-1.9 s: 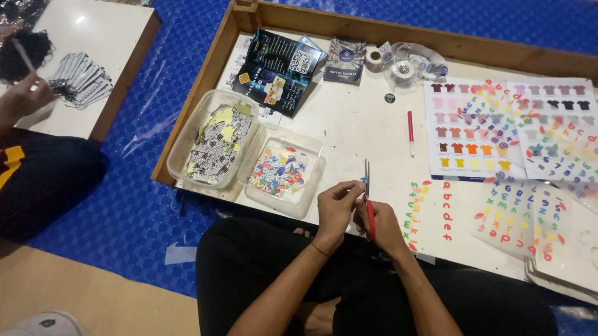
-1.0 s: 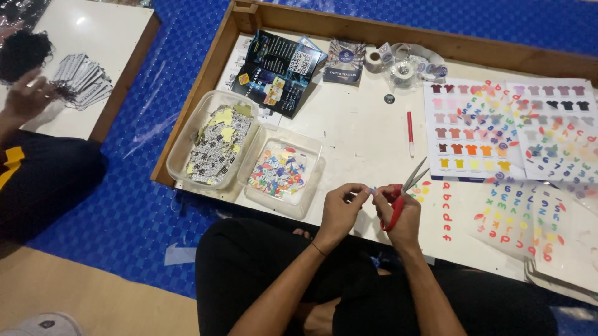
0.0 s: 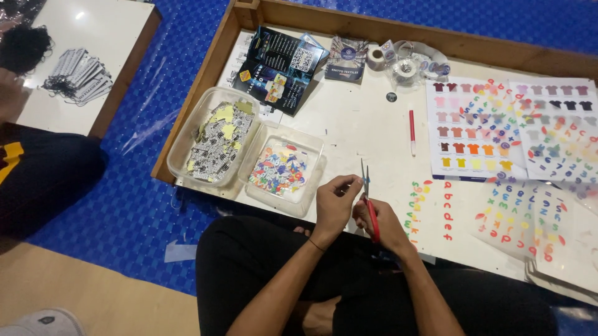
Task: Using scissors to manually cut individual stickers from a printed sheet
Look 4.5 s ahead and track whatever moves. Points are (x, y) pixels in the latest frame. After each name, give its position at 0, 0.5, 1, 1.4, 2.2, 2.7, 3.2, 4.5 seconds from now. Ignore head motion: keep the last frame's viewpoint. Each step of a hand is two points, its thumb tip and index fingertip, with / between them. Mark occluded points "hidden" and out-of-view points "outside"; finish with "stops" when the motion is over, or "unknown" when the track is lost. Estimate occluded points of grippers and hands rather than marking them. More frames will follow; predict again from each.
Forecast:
red-handled scissors: (368, 201) (367, 200) (368, 200) (371, 202) (370, 202) (398, 188) (396, 191) (379, 200)
small blue letter sticker: (366, 181) (366, 180) (366, 180) (366, 182) (356, 174) (369, 190) (370, 196) (368, 196)
left hand: (361, 181)/(362, 181) (361, 182)/(363, 181) (362, 183)/(363, 182) (361, 184)/(361, 183) (350, 178)/(352, 178) (365, 190)/(363, 191) (366, 193)/(365, 195) (361, 192)/(362, 199)
right hand: (355, 197)/(357, 222) (354, 198)/(357, 222) (353, 196)/(361, 227) (357, 201)/(368, 228) (356, 209)/(364, 221) (375, 192)/(376, 194) (375, 195)/(378, 195) (365, 199)/(369, 196)

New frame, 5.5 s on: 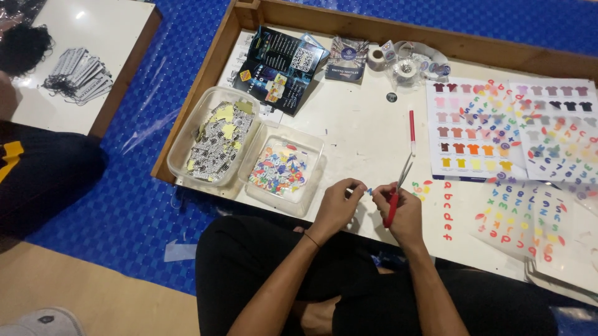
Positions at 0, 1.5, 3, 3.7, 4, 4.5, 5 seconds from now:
red-handled scissors: (396, 192) (370, 203) (371, 203) (371, 203) (371, 203) (385, 196) (383, 202)
small blue letter sticker: (369, 190) (363, 179) (363, 184) (364, 185) (363, 185) (353, 176) (366, 188)
left hand: (361, 188)/(363, 191) (356, 182)/(357, 181) (360, 186)/(361, 186) (361, 187)/(361, 187) (361, 188)/(361, 187) (348, 181)/(351, 181) (365, 190)/(364, 188)
right hand: (373, 193)/(375, 194) (359, 201)/(357, 222) (357, 200)/(368, 230) (356, 202)/(370, 229) (355, 203)/(370, 231) (368, 200)/(373, 204) (366, 194)/(369, 187)

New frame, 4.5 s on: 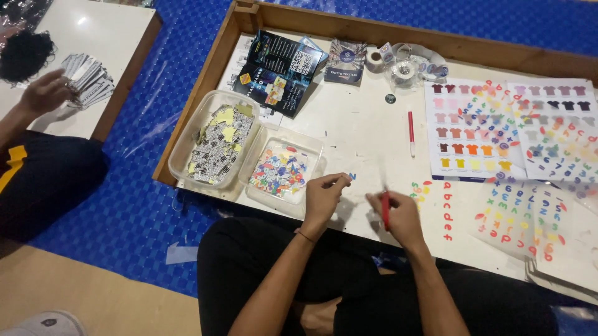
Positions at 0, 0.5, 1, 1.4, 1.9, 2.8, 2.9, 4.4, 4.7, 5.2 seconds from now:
red-handled scissors: (385, 196) (383, 201) (382, 203) (377, 201) (376, 202) (380, 186) (386, 183) (436, 166) (434, 165) (423, 181)
small blue letter sticker: (352, 176) (365, 187) (370, 190) (366, 196) (365, 196) (338, 162) (325, 158) hidden hidden hidden
clear strip of red letter stickers: (448, 211) (448, 211) (448, 211) (448, 211) (448, 211) (448, 211) (448, 211) (448, 211) (398, 202) (382, 217)
left hand: (348, 181)/(350, 181) (364, 190)/(364, 188) (364, 191)/(365, 194) (362, 196)/(364, 197) (365, 191)/(369, 196) (332, 165)/(336, 165) (319, 161)/(322, 162) (400, 216)/(388, 188) (400, 203)/(395, 189) (364, 234)/(370, 204)
right hand: (368, 200)/(373, 204) (366, 194)/(369, 186) (369, 195)/(370, 195) (361, 201)/(370, 195) (362, 196)/(370, 197) (366, 193)/(381, 195) (368, 192)/(386, 193) (419, 169)/(429, 178) (418, 170)/(425, 182) (399, 183)/(400, 193)

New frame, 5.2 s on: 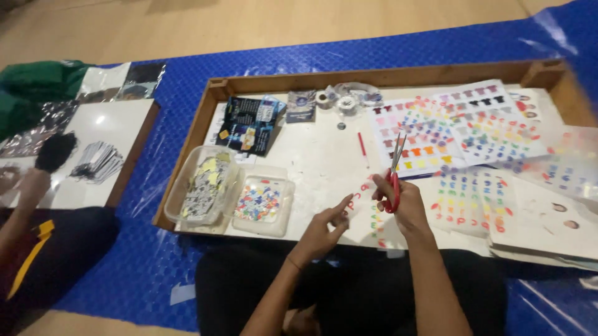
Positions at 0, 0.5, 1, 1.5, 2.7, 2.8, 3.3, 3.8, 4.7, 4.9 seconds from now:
red-handled scissors: (394, 174) (376, 187) (363, 193) (375, 218) (353, 225) stops
clear strip of red letter stickers: (356, 198) (341, 202) (330, 207) (325, 195) (328, 209) (329, 210) (327, 215) (327, 218) stops
left hand: (347, 226)/(351, 197) (349, 227)/(333, 194) (335, 211)/(332, 211) (322, 202)/(327, 209) (324, 211)/(331, 217) (324, 212)/(330, 219) (325, 221)/(332, 221) (330, 215)/(332, 226) (332, 222)/(332, 231) (329, 221)/(330, 229)
right hand: (374, 176)/(376, 186) (354, 197)/(361, 199) (347, 207)/(353, 202) (363, 229)/(374, 232) (343, 232)/(358, 246) (343, 233)/(357, 246) (345, 229)/(360, 242) (343, 238)/(359, 246) (342, 240)/(359, 248) (346, 236)/(362, 247)

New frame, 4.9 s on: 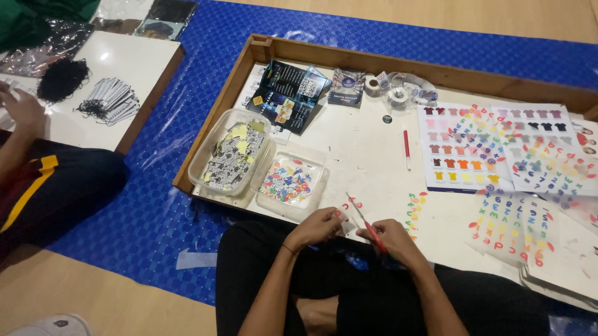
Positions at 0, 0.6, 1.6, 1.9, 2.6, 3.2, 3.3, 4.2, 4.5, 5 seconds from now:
red-handled scissors: (366, 224) (364, 229) (367, 222) (366, 228) (362, 227) (368, 229) (364, 230) (367, 219) (367, 214) (372, 209)
clear strip of red letter stickers: (340, 217) (343, 215) (342, 217) (342, 214) (347, 218) (342, 214) (344, 218) (351, 217) (358, 215) (365, 217)
left hand: (341, 219)/(342, 227) (346, 212)/(345, 224) (343, 213)/(344, 222) (342, 208)/(342, 222) (350, 217)/(346, 230) (347, 209)/(343, 220) (348, 212)/(346, 224) (353, 218)/(349, 223) (356, 212)/(353, 208) (365, 223)/(361, 217)
right hand: (357, 235)/(374, 247) (354, 240)/(372, 248) (358, 234)/(376, 245) (358, 242)/(377, 251) (360, 242)/(374, 249) (357, 237)/(376, 251) (354, 241)/(373, 251) (365, 236)/(373, 240) (354, 230)/(360, 219) (362, 215)/(367, 211)

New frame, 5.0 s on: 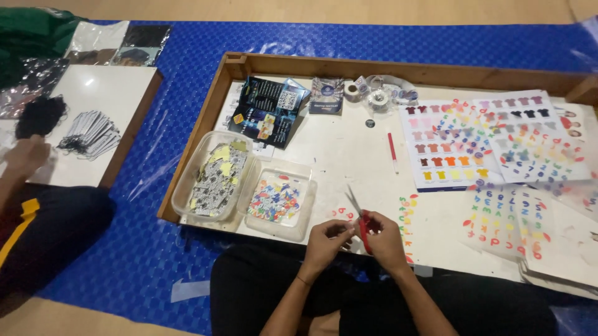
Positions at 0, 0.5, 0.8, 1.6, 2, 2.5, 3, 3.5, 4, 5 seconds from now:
red-handled scissors: (361, 218) (366, 214) (370, 217) (371, 212) (364, 214) (358, 218) (349, 225) (374, 212) (366, 224) (350, 227)
clear strip of red letter stickers: (355, 227) (348, 222) (342, 198) (353, 219) (346, 214) (334, 203) (333, 202) (351, 213) (344, 206) (341, 208)
left hand: (355, 233)/(351, 227) (346, 224)/(345, 218) (340, 200)/(339, 196) (353, 221)/(348, 210) (341, 211)/(338, 207) (333, 204)/(330, 202) (333, 202)/(331, 201) (351, 214)/(350, 216) (340, 209)/(340, 209) (338, 210)/(338, 207)
right hand: (351, 225)/(356, 220) (355, 222)/(360, 217) (352, 221)/(360, 228) (357, 214)/(360, 216) (349, 220)/(353, 219) (345, 219)/(351, 230) (336, 228)/(346, 238) (357, 218)/(361, 221) (352, 222)/(354, 229) (335, 232)/(351, 247)

